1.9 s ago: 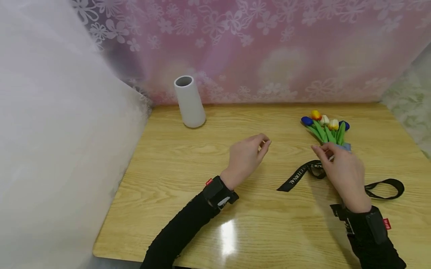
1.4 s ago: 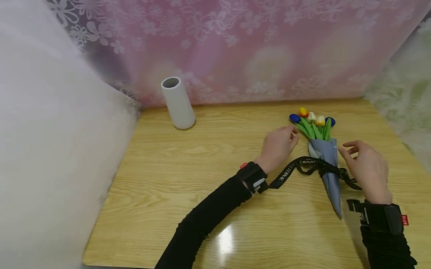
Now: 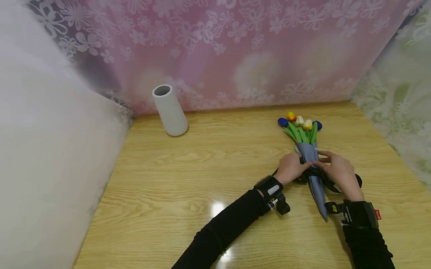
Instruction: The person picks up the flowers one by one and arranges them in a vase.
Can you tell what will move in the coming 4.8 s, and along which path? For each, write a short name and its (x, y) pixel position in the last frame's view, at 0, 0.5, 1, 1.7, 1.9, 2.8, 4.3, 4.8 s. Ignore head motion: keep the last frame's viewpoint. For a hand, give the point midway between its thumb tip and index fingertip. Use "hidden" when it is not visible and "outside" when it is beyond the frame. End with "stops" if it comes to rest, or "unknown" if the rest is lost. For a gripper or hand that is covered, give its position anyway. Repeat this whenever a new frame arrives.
tulip bouquet in blue-gray wrapping: (309, 155) (292, 153) (272, 150) (248, 148) (242, 147) (229, 147) stops
black ribbon with lettering: (313, 171) (293, 170) (269, 167) (244, 165) (238, 164) (224, 163) stops
left hand: (308, 165) (292, 162) (273, 159) (250, 156) (245, 156) (232, 153) (220, 155) (208, 153)
right hand: (317, 156) (300, 153) (281, 150) (257, 147) (250, 147) (237, 147) (238, 164) (241, 165)

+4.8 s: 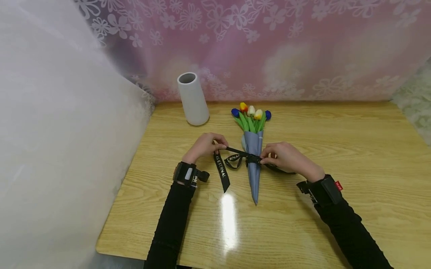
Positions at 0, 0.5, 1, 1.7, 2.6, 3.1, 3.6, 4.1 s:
tulip bouquet in blue-gray wrapping: (253, 143) (253, 143) (240, 142) (248, 143) (248, 143) (248, 143) (248, 143) (256, 141)
black ribbon with lettering: (253, 158) (252, 157) (233, 155) (234, 156) (251, 157) (250, 155) (251, 154) (259, 152)
left hand: (230, 147) (210, 142) (207, 131) (232, 149) (233, 152) (223, 150) (215, 149) (205, 148)
right hand: (264, 162) (267, 161) (261, 157) (244, 164) (272, 159) (288, 156) (308, 152) (321, 149)

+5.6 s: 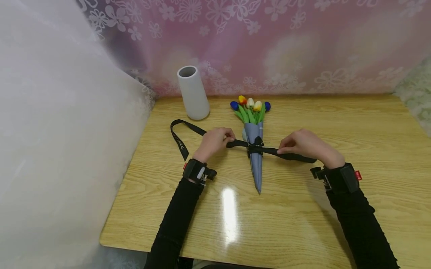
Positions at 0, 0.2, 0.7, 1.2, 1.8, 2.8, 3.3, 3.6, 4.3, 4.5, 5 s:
left hand: (237, 140) (231, 138) (209, 138) (242, 142) (249, 150) (246, 152) (249, 148) (242, 151) (235, 142) (235, 141) (247, 145)
right hand: (281, 153) (290, 152) (309, 143) (273, 155) (260, 149) (267, 147) (263, 149) (274, 151) (272, 147) (272, 146) (265, 146)

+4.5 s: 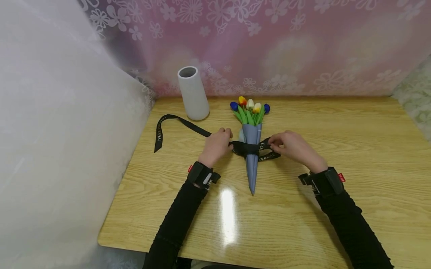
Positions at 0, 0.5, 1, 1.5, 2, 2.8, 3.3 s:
left hand: (235, 142) (246, 146) (235, 142) (227, 138) (200, 134) (218, 147) unknown
right hand: (271, 146) (264, 147) (269, 145) (280, 145) (316, 145) (277, 150) unknown

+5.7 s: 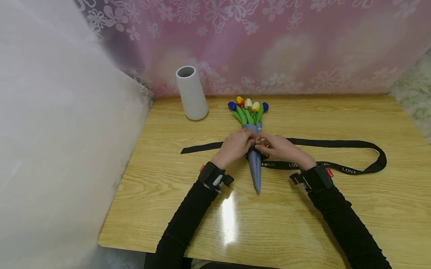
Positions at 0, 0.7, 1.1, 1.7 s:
black ribbon with lettering: (258, 149) (256, 148) (256, 141) hidden
left hand: (258, 142) (250, 142) (244, 142) unknown
right hand: (259, 147) (281, 144) (304, 131) unknown

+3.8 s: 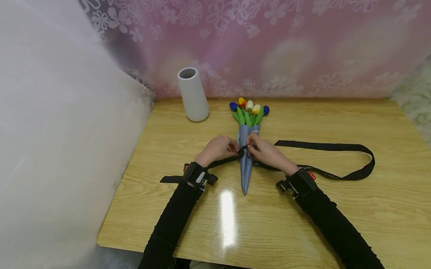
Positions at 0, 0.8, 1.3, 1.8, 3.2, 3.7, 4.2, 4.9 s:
black ribbon with lettering: (245, 149) (246, 142) (246, 142) (252, 141) (273, 140) (278, 145) (292, 155) (280, 160)
left hand: (241, 153) (245, 146) (243, 151) (250, 134) (251, 128) (249, 137) (232, 155) (232, 124)
right hand: (250, 146) (253, 137) (253, 136) (248, 142) (266, 116) (297, 109) (383, 133) (289, 127)

